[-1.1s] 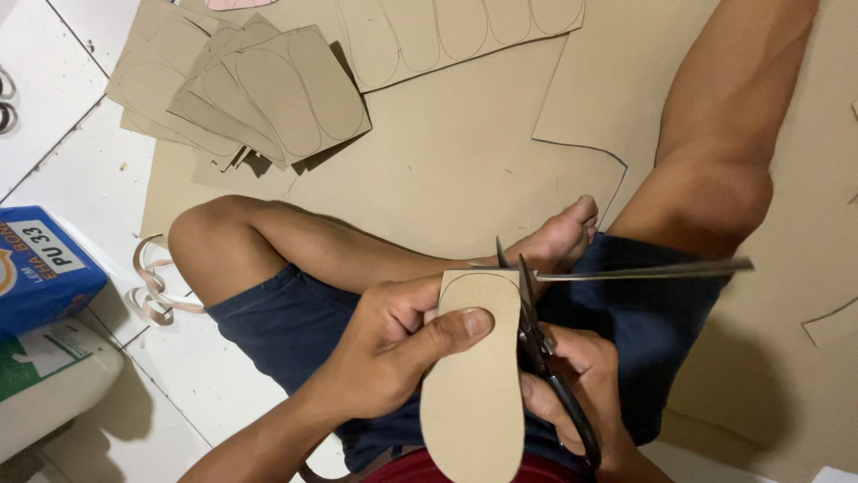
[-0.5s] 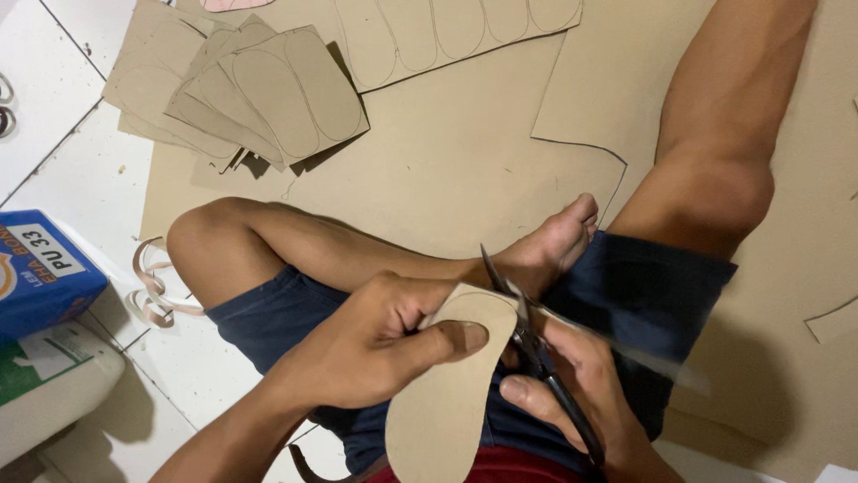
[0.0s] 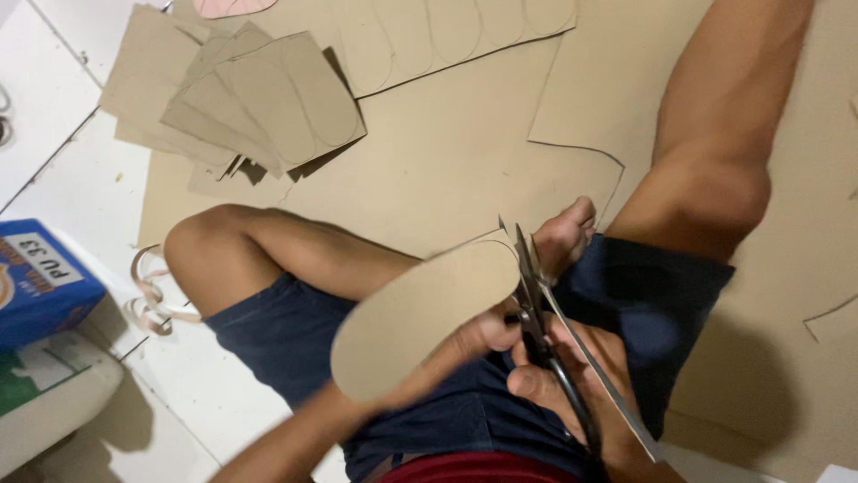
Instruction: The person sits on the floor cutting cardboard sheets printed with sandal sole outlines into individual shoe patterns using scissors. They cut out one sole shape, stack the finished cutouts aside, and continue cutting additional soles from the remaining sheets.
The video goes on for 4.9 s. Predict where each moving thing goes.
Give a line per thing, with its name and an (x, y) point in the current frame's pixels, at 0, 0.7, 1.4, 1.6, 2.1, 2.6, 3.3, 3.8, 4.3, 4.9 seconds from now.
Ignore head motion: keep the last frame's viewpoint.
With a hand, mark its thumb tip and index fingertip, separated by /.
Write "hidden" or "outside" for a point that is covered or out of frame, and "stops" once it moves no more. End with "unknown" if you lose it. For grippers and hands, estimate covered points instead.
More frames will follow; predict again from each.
black-handled scissors: (535, 322) (527, 345) (519, 350) (517, 349) (508, 352) (515, 361) (549, 330) (578, 301) (564, 283) (549, 271)
cardboard sole cutout: (422, 315) (405, 327) (393, 306) (395, 310) (388, 299) (393, 288) (409, 284) (495, 290) (478, 266) (485, 254)
thin cardboard offcut strip: (590, 360) (515, 245) (501, 243) (503, 229) (483, 219) (481, 253) (456, 226) stops
left hand: (465, 305)/(472, 303) (455, 316)/(478, 326) (445, 317)/(449, 326) (448, 328)/(454, 328) (442, 328)/(446, 322) (436, 318)/(423, 334) (446, 303)/(441, 276) (480, 303)/(497, 275) (465, 286)/(479, 267) (473, 277)/(489, 250)
right hand: (511, 379)/(521, 356) (517, 403)/(500, 338) (517, 410)/(482, 347) (531, 419)/(498, 343) (509, 433)/(495, 361) (490, 416)/(510, 372) (515, 356)/(509, 341) (525, 326)/(530, 313) (527, 310)/(518, 300) (506, 293)/(512, 285)

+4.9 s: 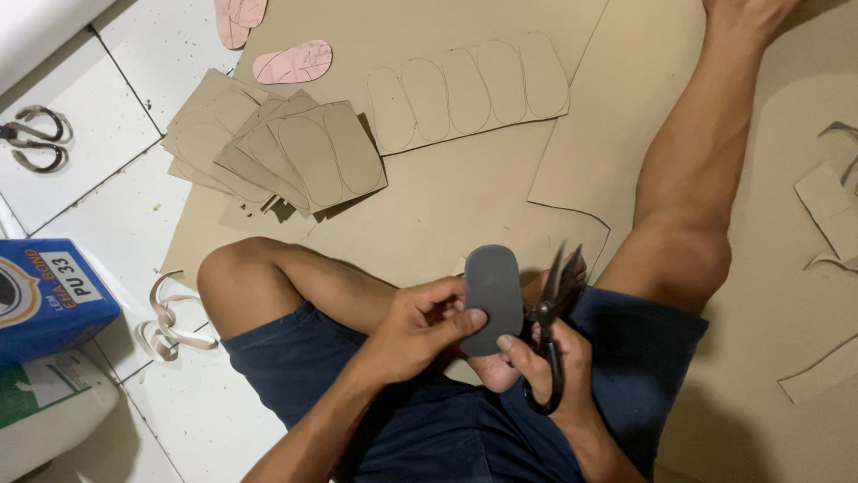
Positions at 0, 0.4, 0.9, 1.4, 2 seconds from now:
black-handled scissors: (546, 319) (529, 315) (533, 307) (586, 294) (598, 293)
cardboard sole cutout: (491, 299) (464, 287) (319, 172) stops
thin cardboard offcut strip: (467, 273) (467, 273) (467, 273) (495, 268) hidden
left hand: (480, 317)/(495, 296) (453, 302)/(462, 283) (377, 237)/(376, 207) (467, 259)/(464, 257) (467, 102)/(442, 68)
right hand: (506, 337)/(512, 330) (500, 331)/(497, 322) (508, 317)/(501, 309) (575, 289)/(550, 291) (573, 306)/(568, 282)

